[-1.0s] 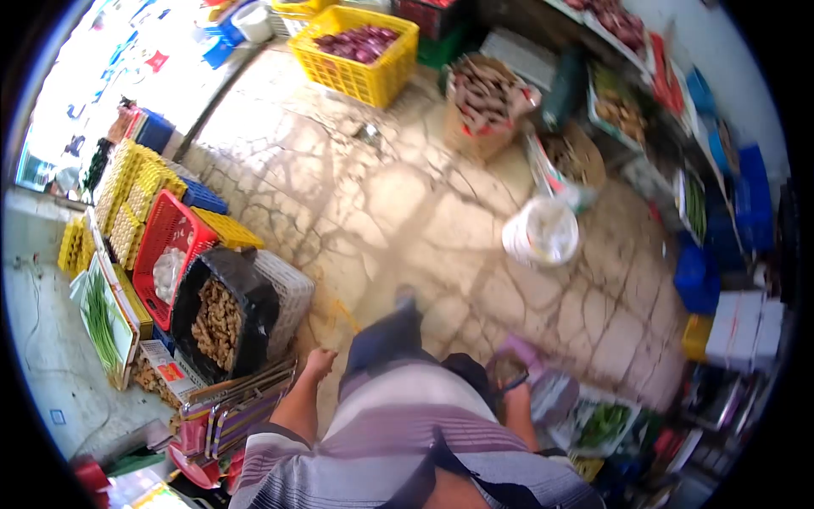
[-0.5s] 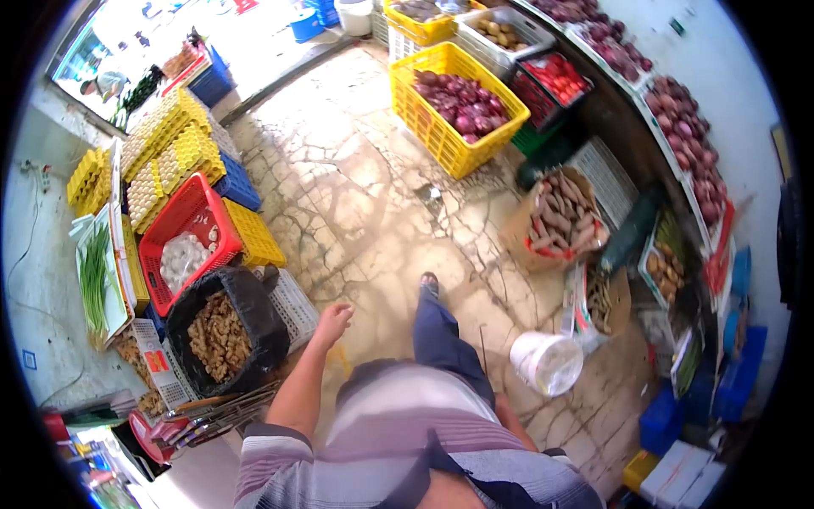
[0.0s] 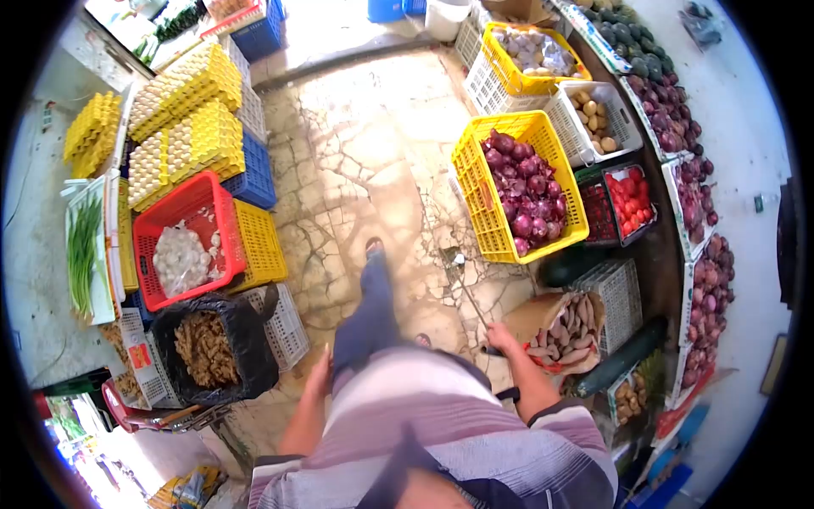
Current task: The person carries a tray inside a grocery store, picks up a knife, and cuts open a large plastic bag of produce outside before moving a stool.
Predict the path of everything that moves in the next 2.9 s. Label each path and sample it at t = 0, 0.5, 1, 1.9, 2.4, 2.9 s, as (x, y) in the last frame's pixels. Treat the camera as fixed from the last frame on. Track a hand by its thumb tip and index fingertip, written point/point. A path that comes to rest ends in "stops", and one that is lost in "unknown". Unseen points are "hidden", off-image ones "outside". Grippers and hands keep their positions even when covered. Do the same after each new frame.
long thin metal hook rod: (476, 308) (439, 164) (398, 45) (381, 79) (378, 62) (380, 24)
left hand: (330, 345)/(340, 350) (290, 88)/(297, 95) outside outside outside outside
right hand: (485, 332)/(485, 331) (470, 249)/(468, 253) (414, 53)/(415, 59) (374, 77)/(370, 77) (376, 60)/(375, 58) (382, 27)/(380, 29)

